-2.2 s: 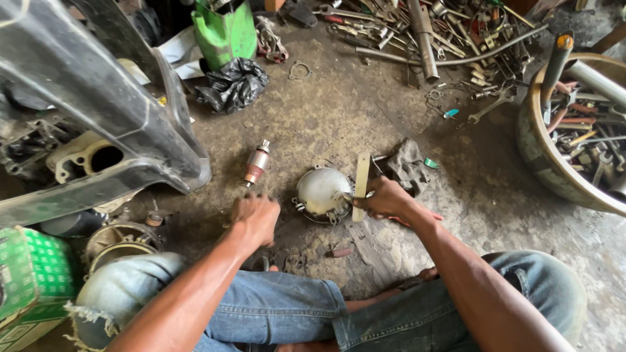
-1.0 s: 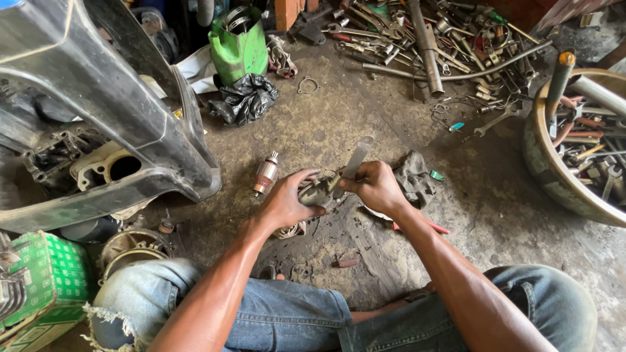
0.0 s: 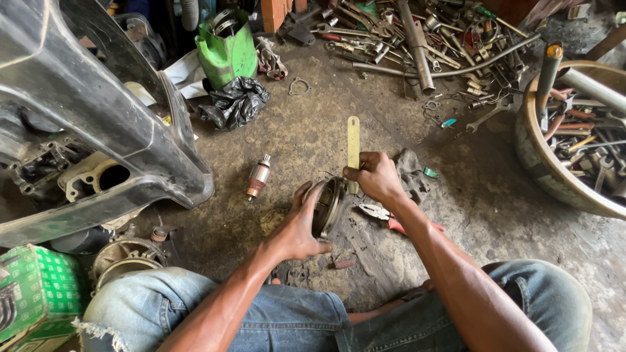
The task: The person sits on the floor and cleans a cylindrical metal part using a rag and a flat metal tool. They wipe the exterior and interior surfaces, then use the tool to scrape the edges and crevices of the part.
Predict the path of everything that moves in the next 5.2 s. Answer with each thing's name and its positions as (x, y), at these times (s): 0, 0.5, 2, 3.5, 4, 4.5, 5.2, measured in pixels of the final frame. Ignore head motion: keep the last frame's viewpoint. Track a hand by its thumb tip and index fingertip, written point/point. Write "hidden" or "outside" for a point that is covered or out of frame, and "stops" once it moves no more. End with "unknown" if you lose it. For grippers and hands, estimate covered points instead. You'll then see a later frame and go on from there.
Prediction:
round silver metal cover: (329, 207) (323, 206) (313, 194) (314, 192) (314, 195) (313, 197) (304, 189)
flat metal scraper blade: (353, 154) (345, 152) (325, 183) (327, 180) (330, 182) (348, 188) (341, 207)
left hand: (333, 251)/(318, 176) (320, 249)/(324, 171) (320, 234)/(306, 160) (321, 234)/(305, 161) (320, 235)/(304, 160) (314, 236)/(302, 160) (312, 223)/(288, 160)
right hand: (347, 173)/(348, 167) (340, 171)/(337, 165) (323, 204)/(325, 198) (321, 198)/(327, 196) (328, 205)/(324, 203) (324, 202)/(326, 194) (317, 203)/(321, 200)

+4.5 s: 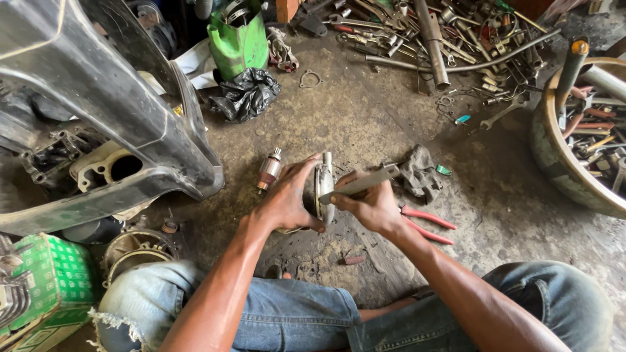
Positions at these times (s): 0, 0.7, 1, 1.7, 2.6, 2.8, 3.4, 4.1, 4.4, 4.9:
round silver metal cover: (323, 192) (313, 183) (313, 181) (316, 182) (331, 199) (327, 195) (326, 194) (328, 200) (326, 200) (332, 198)
flat metal scraper blade: (359, 184) (352, 203) (357, 201) (362, 199) (368, 185) (368, 196) (361, 209) (360, 203) (359, 215) (361, 195)
left hand: (323, 231)/(312, 154) (322, 219)/(298, 154) (321, 219)/(299, 154) (330, 221)/(304, 154) (341, 241)/(321, 163) (338, 239)/(319, 163) (329, 239)/(316, 161) (325, 241)/(324, 165) (324, 240)/(319, 163) (336, 242)/(321, 163)
right hand: (334, 198)/(336, 189) (327, 198)/(331, 195) (327, 198)/(333, 197) (336, 199)/(338, 198) (342, 181)/(343, 182) (339, 181)/(342, 181) (343, 203)/(335, 190) (345, 200)/(335, 188) (340, 201)/(334, 193) (347, 183)/(340, 174)

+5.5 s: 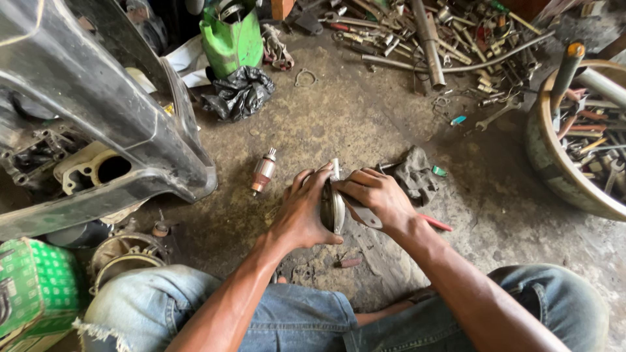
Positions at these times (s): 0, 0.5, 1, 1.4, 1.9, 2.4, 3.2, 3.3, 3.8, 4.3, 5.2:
flat metal scraper blade: (358, 208) (367, 204) (375, 186) (359, 192) (381, 153) (347, 172) (380, 145) (377, 148) (361, 150) (361, 156) (370, 151)
left hand: (339, 248)/(323, 166) (342, 252)/(325, 167) (341, 248)/(320, 166) (341, 246)/(322, 166) (333, 242)/(324, 165) (340, 243)/(322, 164) (307, 232)/(323, 166) (315, 232)/(321, 167) (325, 213)/(323, 160) (326, 212)/(323, 163) (327, 208)/(327, 164)
right hand: (348, 205)/(337, 183) (351, 197)/(342, 184) (347, 187)/(345, 180) (343, 186)/(340, 181) (359, 177)/(357, 174) (339, 182)/(342, 178) (355, 167)/(356, 176) (353, 168)/(353, 175) (341, 177)/(340, 175) (346, 171)/(347, 174) (350, 173)/(349, 175)

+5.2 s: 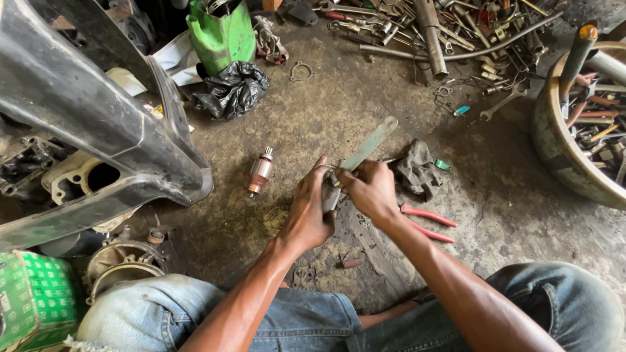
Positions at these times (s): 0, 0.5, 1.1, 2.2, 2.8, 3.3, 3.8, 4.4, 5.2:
round silver metal cover: (330, 194) (333, 192) (334, 195) (329, 196) (331, 196) (330, 193) (327, 191) (333, 195) (317, 190)
flat metal scraper blade: (366, 148) (371, 147) (360, 155) (351, 155) (357, 153) (358, 162) (350, 168) (370, 144) (382, 152)
left hand: (323, 209)/(321, 163) (323, 212)/(322, 165) (326, 213)/(325, 164) (324, 215)/(320, 166) (328, 214)/(323, 161) (320, 214)/(321, 166) (322, 208)/(319, 166) (326, 216)/(328, 175) (318, 207)/(304, 160)
right hand: (346, 172)/(345, 174) (347, 173)/(347, 176) (345, 172)/(348, 171) (344, 176)/(348, 180) (347, 175)/(348, 174) (344, 179)/(346, 177) (344, 186)/(346, 184) (346, 173)/(347, 177) (357, 168)/(357, 162)

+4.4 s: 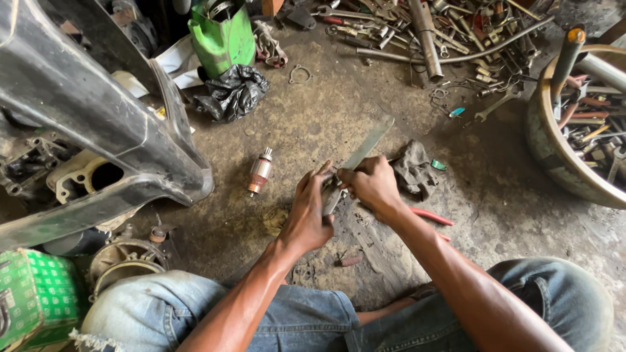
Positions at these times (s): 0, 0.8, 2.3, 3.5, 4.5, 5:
round silver metal cover: (332, 195) (316, 190) (316, 191) (318, 190) (331, 191) (328, 191)
flat metal scraper blade: (367, 146) (378, 153) (450, 172) (413, 185) (359, 160) (376, 152)
dirty grey rag: (415, 169) (415, 169) (410, 174) (397, 181) (411, 182) (411, 182)
red-handled pliers: (413, 215) (413, 215) (413, 215) (402, 224) (404, 218) (404, 218)
left hand: (325, 216)/(326, 176) (317, 207)/(303, 161) (317, 205)/(306, 164) (318, 207)/(309, 165) (334, 206)/(326, 170) (333, 206)/(323, 168)
right hand: (344, 173)/(345, 178) (354, 168)/(354, 162) (427, 180)/(431, 181) (399, 195)/(394, 195) (352, 169)/(350, 175) (356, 165)/(354, 174)

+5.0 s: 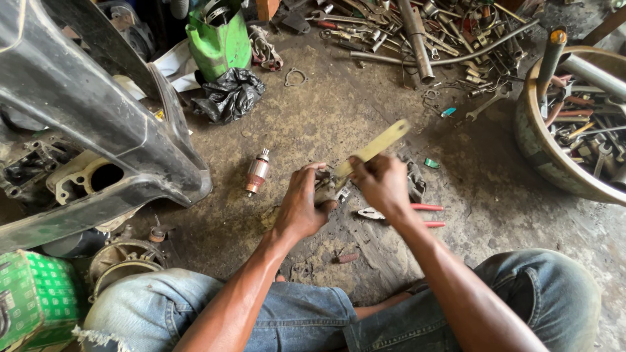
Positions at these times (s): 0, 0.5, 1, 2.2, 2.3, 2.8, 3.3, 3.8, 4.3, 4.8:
flat metal scraper blade: (372, 149) (364, 149) (359, 150) (365, 155) (362, 164) (355, 177) (358, 168) (351, 170) (353, 164) (360, 185)
left hand: (331, 203)/(320, 165) (329, 204)/(321, 167) (327, 203)/(321, 164) (327, 193)/(321, 160) (325, 188)/(320, 156) (319, 185)/(310, 152) (316, 185)/(308, 148) (315, 185)/(308, 150) (325, 192)/(314, 150) (326, 187)/(315, 150)
right hand: (353, 161)/(350, 170) (352, 162)/(347, 166) (348, 161)/(349, 165) (344, 167)/(345, 172) (342, 173)/(341, 176) (340, 173)/(334, 170) (338, 175)/(333, 170) (336, 174)/(333, 170) (343, 168)/(341, 164) (342, 174)/(345, 184)

